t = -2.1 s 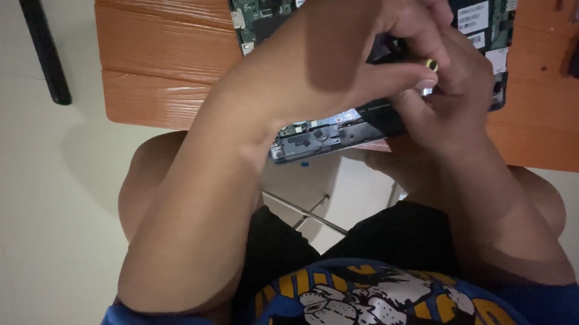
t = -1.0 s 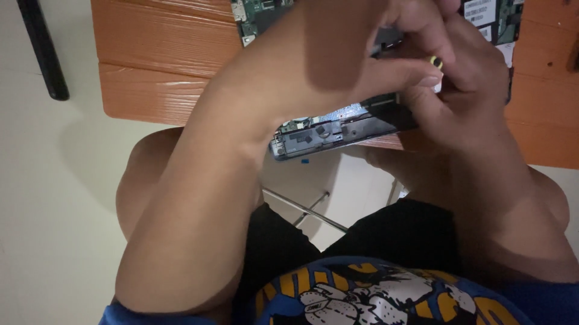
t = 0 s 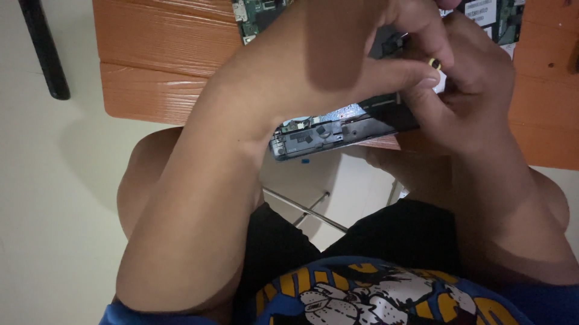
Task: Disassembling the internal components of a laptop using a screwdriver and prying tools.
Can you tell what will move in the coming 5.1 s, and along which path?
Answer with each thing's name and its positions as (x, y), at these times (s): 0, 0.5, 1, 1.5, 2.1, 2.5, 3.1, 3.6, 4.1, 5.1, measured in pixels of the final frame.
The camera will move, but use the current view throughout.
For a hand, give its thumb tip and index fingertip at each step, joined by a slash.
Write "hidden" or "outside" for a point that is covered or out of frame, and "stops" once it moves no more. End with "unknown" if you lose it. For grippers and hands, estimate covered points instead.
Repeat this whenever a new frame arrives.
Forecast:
black precision screwdriver with yellow cap: (434, 64) (438, 63) outside outside outside outside (470, 79) (357, 118) (345, 124) (358, 117)
black plastic insulating sheet: hidden (389, 43) (377, 37) (376, 28) (380, 28) (379, 24) (376, 20) (371, 25) stops
left hand: (423, 83)/(437, 51) (413, 98)/outside (357, 86)/(356, 71) (356, 73)/(353, 57) (351, 67)/(347, 51) (348, 66)/(344, 56) (342, 66)/(342, 60) (332, 64)/(338, 70) (331, 64)/(337, 65) (329, 59)/(336, 63)
right hand: (405, 72)/(406, 68) (390, 82)/(409, 73) outside outside (552, 63)/(556, 48) (562, 48)/(565, 37) (460, 90)/(463, 66) (366, 122)/(354, 104) (357, 121)/(351, 107) (358, 122)/(341, 108)

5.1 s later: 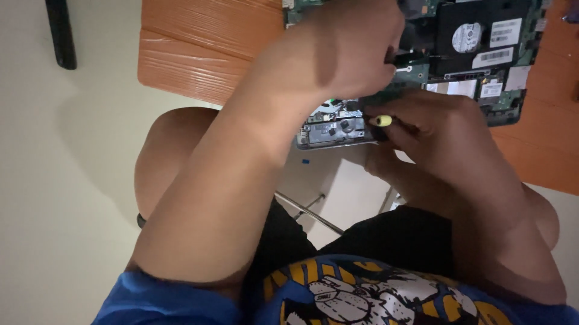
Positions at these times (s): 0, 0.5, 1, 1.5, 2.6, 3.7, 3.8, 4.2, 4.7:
black precision screwdriver with yellow cap: (390, 122) (407, 119) (465, 89) (463, 83) (431, 112) (435, 106) (437, 104) (437, 110) (440, 110)
left hand: (369, 63)/(374, 68) (369, 72)/(377, 71) (374, 72)/(381, 59) (380, 65)/(390, 42) (379, 74)/(387, 51) (436, 130)/(445, 105) (437, 127)/(447, 105) (438, 136)/(444, 113) (438, 132)/(440, 115)
right hand: (389, 126)/(374, 111) (393, 128)/(379, 114) (496, 71)/(430, 97) (439, 84)/(424, 93) (395, 112)/(396, 113) (400, 131)/(404, 123) (395, 131)/(400, 117) (409, 130)/(413, 129) (388, 134)/(408, 118)

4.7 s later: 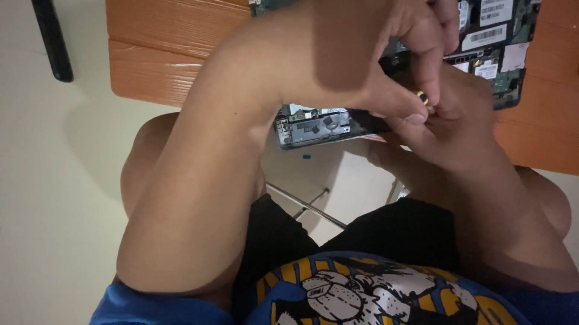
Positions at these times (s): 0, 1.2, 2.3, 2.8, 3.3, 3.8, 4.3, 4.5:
black precision screwdriver with yellow cap: (422, 97) (424, 108) (423, 111) (423, 108) (422, 109) (423, 103) (415, 100) (426, 106)
left hand: (417, 122)/(416, 103) (420, 132)/(419, 112) (414, 133)/(417, 111) (422, 137)/(422, 111) (416, 134)/(420, 112) (417, 131)/(439, 95) (346, 115)/(370, 68) (355, 87)/(359, 75)
right hand: (373, 125)/(392, 108) (400, 120)/(409, 113) (390, 122)/(405, 115) (399, 125)/(412, 123) (389, 123)/(406, 118) (391, 111)/(408, 118) (382, 117)/(392, 105) (398, 119)/(405, 109)

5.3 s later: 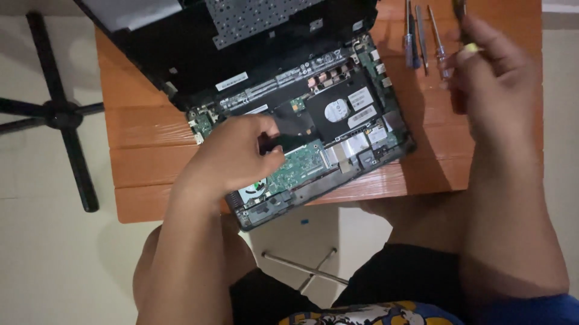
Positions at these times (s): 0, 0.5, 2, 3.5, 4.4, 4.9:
black precision screwdriver with yellow cap: (465, 36) (426, 53) hidden hidden hidden hidden
black plastic insulating sheet: (289, 129) (293, 132) (275, 143) (267, 156) stops
left hand: (273, 157)/(274, 140) (275, 153)/(274, 138) (266, 175)/(262, 169) (148, 282)/(161, 258) (200, 294)/(169, 256) (221, 306)/(201, 303)
right hand: (465, 56)/(468, 20) (441, 50)/(439, 39) (320, 167)/(291, 143) (324, 190)/(297, 167) (317, 192)/(294, 165) (319, 193)/(294, 168)

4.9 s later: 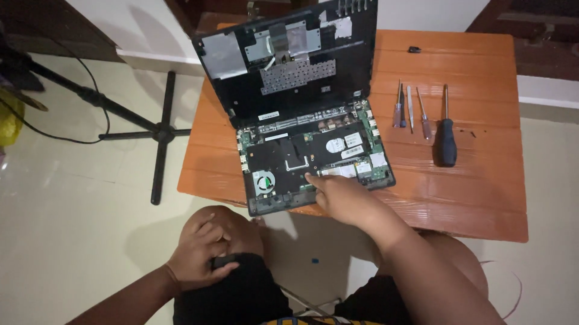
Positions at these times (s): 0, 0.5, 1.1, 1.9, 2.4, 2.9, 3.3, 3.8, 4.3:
black precision screwdriver with yellow cap: hidden hidden hidden hidden hidden hidden (411, 118) (412, 93) (404, 103)
left hand: (235, 264)/(222, 259) (230, 246)/(218, 256) (223, 212)/(211, 207) (221, 217)/(219, 235) (273, 135)/(278, 130) (297, 157)/(291, 141) (295, 159)/(288, 139) (299, 149)/(290, 137) (301, 151)/(291, 138)
right hand: (321, 194)/(308, 177) (321, 197)/(307, 177) (319, 197)/(309, 182) (319, 198)/(310, 180) (315, 200)/(307, 183) (321, 187)/(308, 181) (416, 99)/(420, 91) (412, 108)/(420, 100) (390, 122)/(396, 114)

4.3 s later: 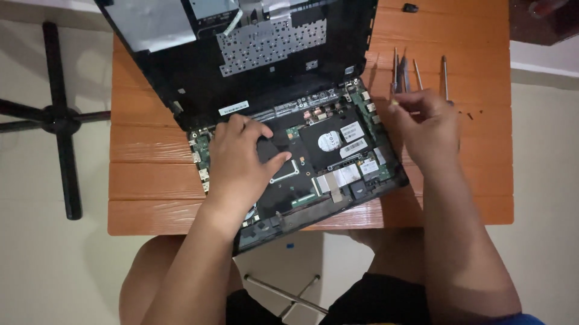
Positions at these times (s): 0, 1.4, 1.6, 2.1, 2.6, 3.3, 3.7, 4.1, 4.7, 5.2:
black precision screwdriver with yellow cap: (400, 79) (375, 94) stops
small clear-handled screwdriver: (419, 78) (419, 78) (419, 78) (419, 78) (425, 97) (421, 97) (451, 75) (426, 70) (323, 107) (315, 110)
left hand: (285, 156)/(269, 138) (283, 163)/(275, 141) (284, 161)/(277, 141) (287, 163)/(279, 143) (291, 165)/(279, 144) (288, 164)/(277, 145) (282, 165)/(275, 139) (282, 163)/(274, 137) (276, 178)/(277, 139) (283, 178)/(278, 138)
right hand: (391, 108)/(399, 97) (436, 108)/(439, 99) (448, 115)/(452, 111) (433, 115)/(439, 126) (430, 124)/(435, 122) (427, 119)/(436, 122) (457, 99)/(457, 103) (417, 98)/(429, 96) (337, 132)/(339, 131) (332, 134)/(334, 133)

